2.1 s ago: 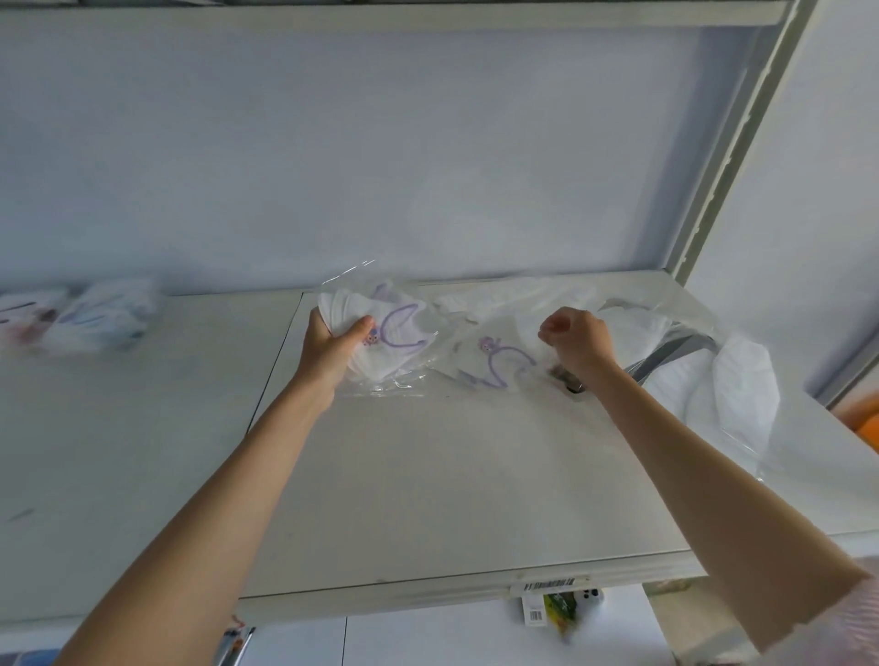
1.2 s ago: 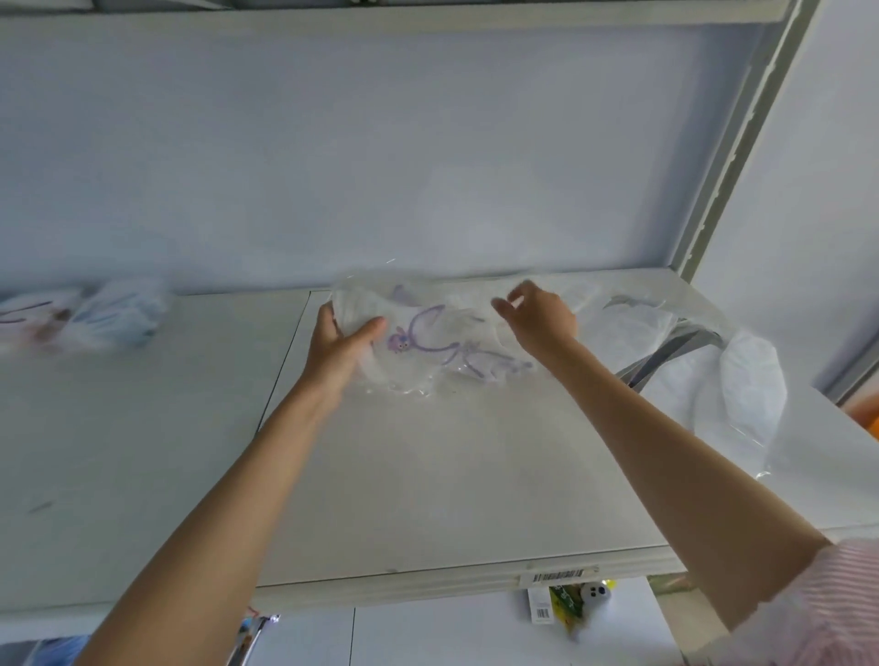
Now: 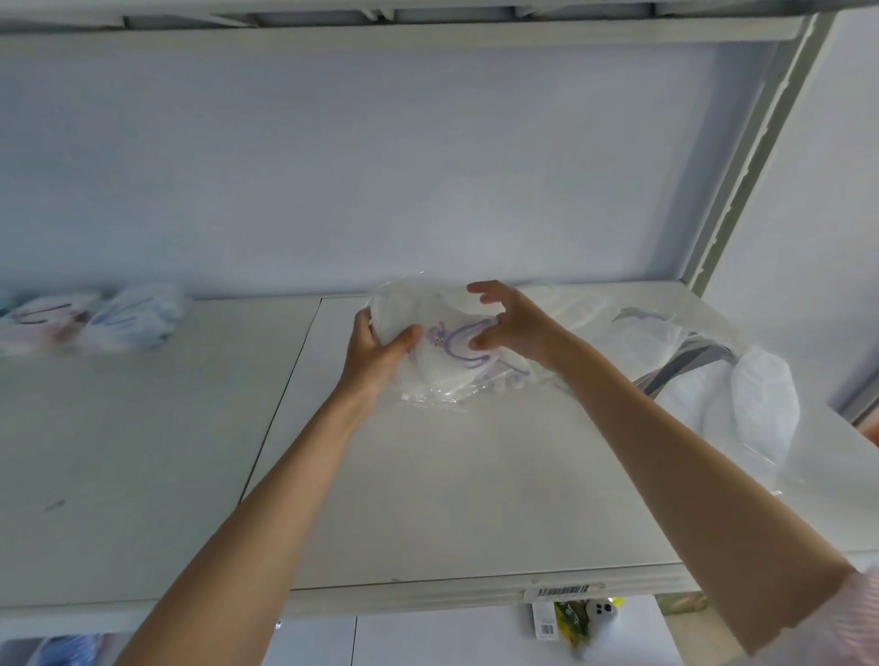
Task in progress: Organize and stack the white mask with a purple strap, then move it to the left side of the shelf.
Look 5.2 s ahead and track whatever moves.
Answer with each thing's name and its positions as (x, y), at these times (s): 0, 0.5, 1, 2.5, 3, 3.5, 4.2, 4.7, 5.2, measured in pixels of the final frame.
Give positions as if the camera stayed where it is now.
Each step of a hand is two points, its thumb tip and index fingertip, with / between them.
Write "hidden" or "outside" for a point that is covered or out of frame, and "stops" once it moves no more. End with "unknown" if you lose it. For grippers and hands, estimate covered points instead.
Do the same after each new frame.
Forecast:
stack of white masks with purple straps: (423, 343) (435, 342) (386, 329) (436, 356) (383, 349) (385, 349) (418, 353) (437, 362) (445, 354)
white mask with purple strap: (510, 371) (501, 365) (493, 361) (459, 342) hidden hidden hidden hidden hidden
white mask with purple strap: hidden hidden hidden (510, 375) (488, 364) (486, 369) (454, 350) hidden hidden
left hand: (417, 327)/(392, 309) (424, 325)/(405, 312) (377, 312)/(353, 309) (413, 313)/(396, 313) (368, 330)/(340, 328) (366, 328)/(339, 324) (402, 333)/(378, 321) (415, 356)/(399, 323) (422, 358)/(412, 337)
right hand: (471, 345)/(468, 288) (445, 334)/(452, 339) (508, 332)/(539, 336) (478, 325)/(487, 257) (494, 359)/(538, 363) (490, 374)/(539, 363) (471, 354)/(476, 306) (455, 366)/(474, 331) (445, 388)/(474, 353)

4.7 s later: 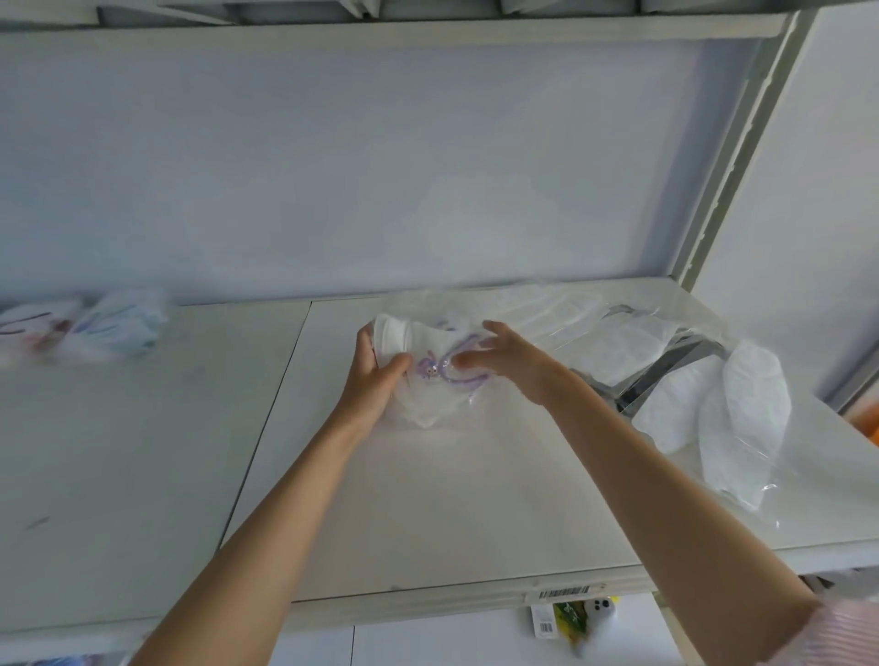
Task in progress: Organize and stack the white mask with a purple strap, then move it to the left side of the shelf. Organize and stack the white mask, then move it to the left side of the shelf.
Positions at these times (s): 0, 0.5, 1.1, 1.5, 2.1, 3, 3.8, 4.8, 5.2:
stack of white masks with purple straps: (431, 364) (440, 356) (437, 354) (418, 332) (230, 309) (231, 315) (219, 323) stops
stack of wrapped white masks: (757, 394) (757, 394) (757, 394) (757, 394) (757, 394) (757, 394) (757, 394) (709, 379) (704, 356)
left hand: (408, 358)/(391, 325) (416, 360)/(404, 338) (413, 346)/(391, 320) (389, 333)/(372, 311) (200, 296)/(189, 293) (198, 285)/(188, 288) (365, 296)/(361, 308) (494, 336)/(486, 352) (489, 351)/(482, 363)
right hand: (449, 367)/(467, 332) (439, 390)/(468, 353) (429, 391)/(453, 361) (411, 379)/(408, 371) (210, 316)/(235, 317) (221, 317)/(253, 311) (429, 303)/(450, 299) (682, 383)/(764, 378) (694, 363)/(745, 356)

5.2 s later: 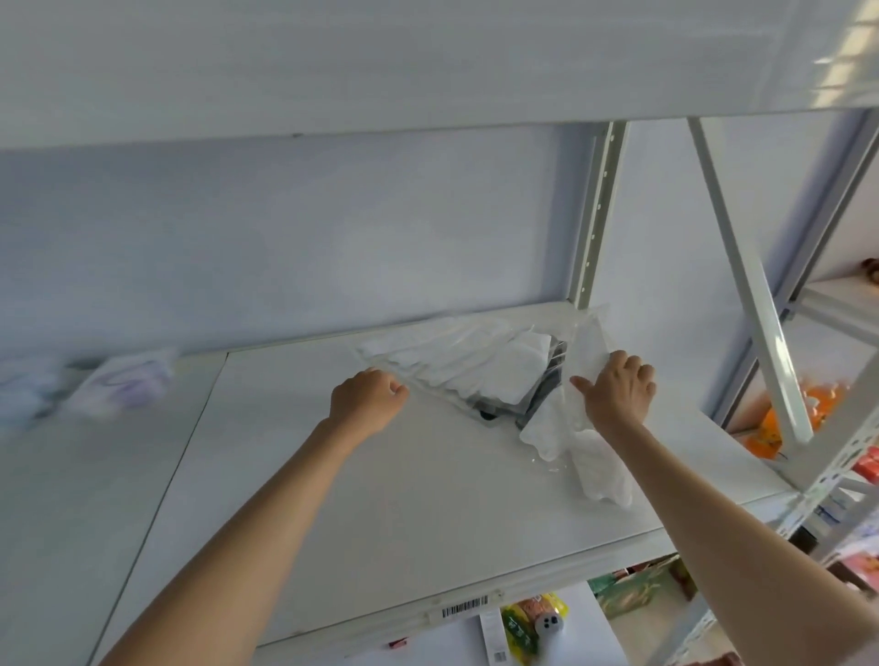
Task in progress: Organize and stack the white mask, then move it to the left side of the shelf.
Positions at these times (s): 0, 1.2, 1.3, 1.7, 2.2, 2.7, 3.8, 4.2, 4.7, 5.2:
stack of wrapped white masks: (588, 368) (453, 391) (452, 392) (459, 393) (423, 398) (407, 400) (401, 395) (387, 389) (364, 386) (385, 377)
wrapped white mask: (600, 460) (607, 435) (593, 406) (475, 407) hidden hidden hidden hidden hidden hidden
wrapped white mask: (547, 424) (547, 424) (547, 424) (547, 424) (569, 413) (591, 417) (456, 385) hidden hidden hidden
wrapped white mask: (508, 368) (508, 368) (508, 368) (508, 368) (508, 368) (508, 368) (508, 368) (508, 368) (532, 361) (404, 385)
left hand: (395, 384)/(392, 396) (447, 381)/(449, 386) (449, 382)/(447, 385) (460, 378)/(458, 378) (419, 383)/(417, 383) (402, 387)/(400, 387) (398, 373)/(405, 371) (375, 366)/(378, 374) (350, 365)/(355, 373) (380, 350)/(380, 361)
right hand: (577, 375)/(616, 365) (586, 417)/(630, 404) (593, 382)/(609, 378) (481, 370)/(493, 361) (558, 408)/(618, 413) (581, 419)/(626, 416) (455, 380)/(463, 376) (485, 349)/(494, 356) (536, 366)/(563, 360) (409, 375)/(428, 363)

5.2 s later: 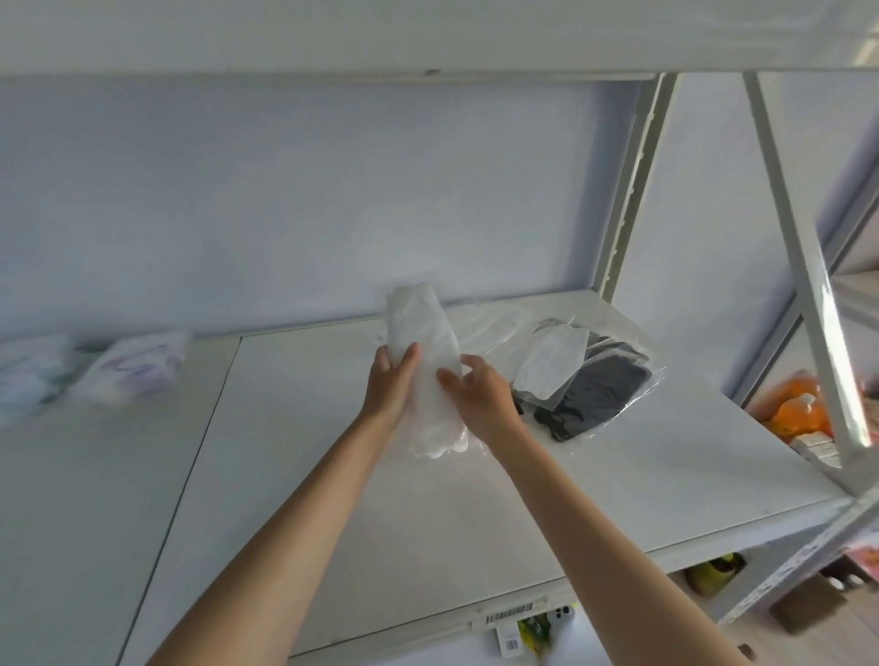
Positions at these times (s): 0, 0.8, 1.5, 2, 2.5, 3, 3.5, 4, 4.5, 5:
stack of wrapped white masks: (426, 371) (399, 374) (389, 373) (373, 371) (372, 369) (394, 368) (383, 363) (339, 365) (347, 359) (383, 369)
wrapped white mask: (551, 360) (589, 304) hidden hidden hidden hidden hidden hidden hidden hidden
wrapped white mask: hidden hidden (553, 341) (526, 359) (572, 295) (399, 374) hidden hidden hidden hidden
wrapped white mask: hidden hidden hidden (489, 340) (489, 340) (489, 340) (489, 340) (476, 352) (495, 334) (408, 363)
left hand: (411, 340)/(408, 351) (384, 347)/(379, 354) (376, 347)/(370, 358) (359, 344)/(352, 358) (356, 339)/(350, 351) (381, 341)/(373, 343) (372, 337)/(363, 341) (325, 338)/(315, 344) (334, 332)/(325, 339) (373, 338)/(363, 338)
right hand: (443, 367)/(459, 355) (594, 319)/(596, 332) (493, 329)/(501, 351) (536, 352)/(580, 338) (595, 285)/(598, 287) (413, 341)/(416, 333) (412, 345)/(415, 346) (482, 335)/(534, 323) (528, 308)/(527, 315) (436, 345)/(422, 342)

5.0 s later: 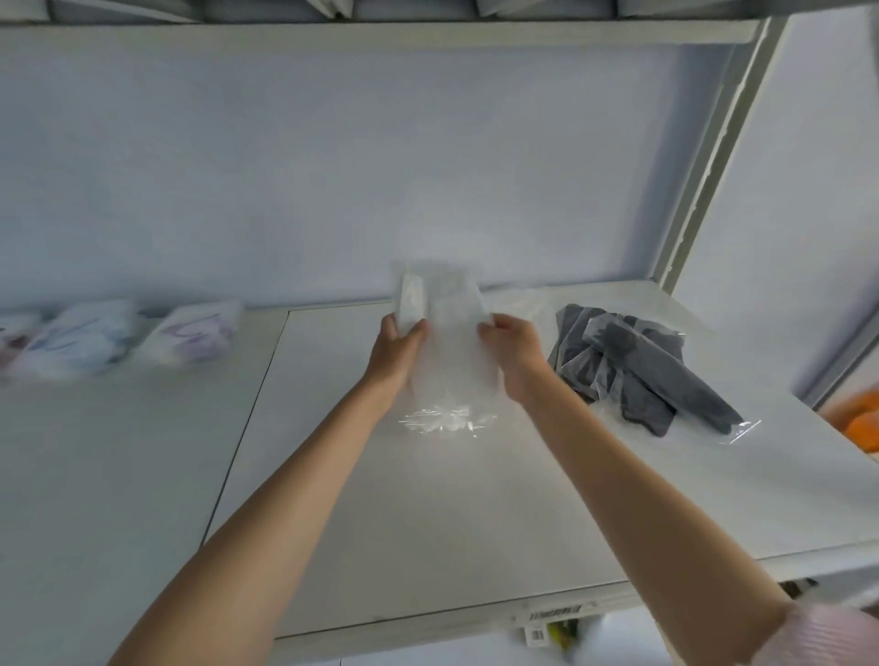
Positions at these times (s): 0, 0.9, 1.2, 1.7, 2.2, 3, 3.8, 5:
stack of wrapped white masks: (429, 352) (392, 334) (396, 337) (415, 345) (360, 344) (352, 340) (383, 347) (320, 345)
wrapped white mask: (517, 332) (534, 345) (559, 320) (425, 353) hidden hidden hidden hidden
wrapped white mask: hidden (476, 315) (476, 315) (476, 315) (476, 315) (468, 350) (366, 298) hidden
wrapped white mask: hidden (477, 301) (477, 301) (477, 301) (477, 301) (477, 301) hidden (470, 267)
left hand: (421, 319)/(410, 318) (386, 308)/(374, 313) (387, 310)/(374, 313) (382, 306)/(388, 318) (350, 314)/(339, 325) (342, 310)/(334, 321) (369, 316)/(360, 324) (312, 313)/(299, 321)
right hand: (485, 330)/(471, 326) (526, 342)/(572, 314) (559, 298)/(569, 301) (431, 335)/(434, 328) (464, 336)/(467, 331) (473, 358)/(517, 340) (450, 301)/(457, 313) (507, 262)/(517, 246)

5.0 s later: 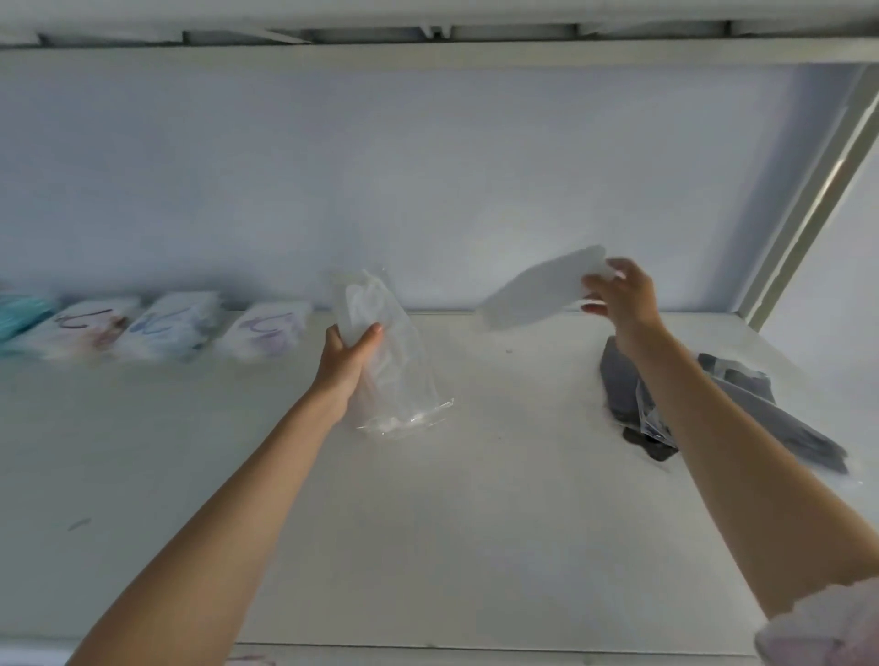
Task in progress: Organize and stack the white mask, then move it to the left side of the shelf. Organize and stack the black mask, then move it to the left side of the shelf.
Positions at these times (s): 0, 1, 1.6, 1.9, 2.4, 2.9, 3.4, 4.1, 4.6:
stack of wrapped white masks: (386, 353) (445, 334) (460, 333) (458, 325) (453, 322) (369, 335) (344, 346) (339, 341) (335, 346)
left hand: (383, 322)/(368, 327) (442, 343)/(425, 310) (443, 338)/(435, 322) (444, 335)/(435, 333) (432, 331)/(425, 337) (358, 342)/(342, 327) (337, 343)/(334, 352) (329, 327)/(319, 339) (389, 315)/(386, 328)
right hand: (583, 286)/(595, 270) (438, 387)/(458, 331) (442, 404)/(474, 358) (427, 400)/(463, 360) (428, 393)/(461, 365) (351, 347)/(378, 348) (364, 349)/(360, 362) (351, 312)/(365, 340) (505, 333)/(490, 330)

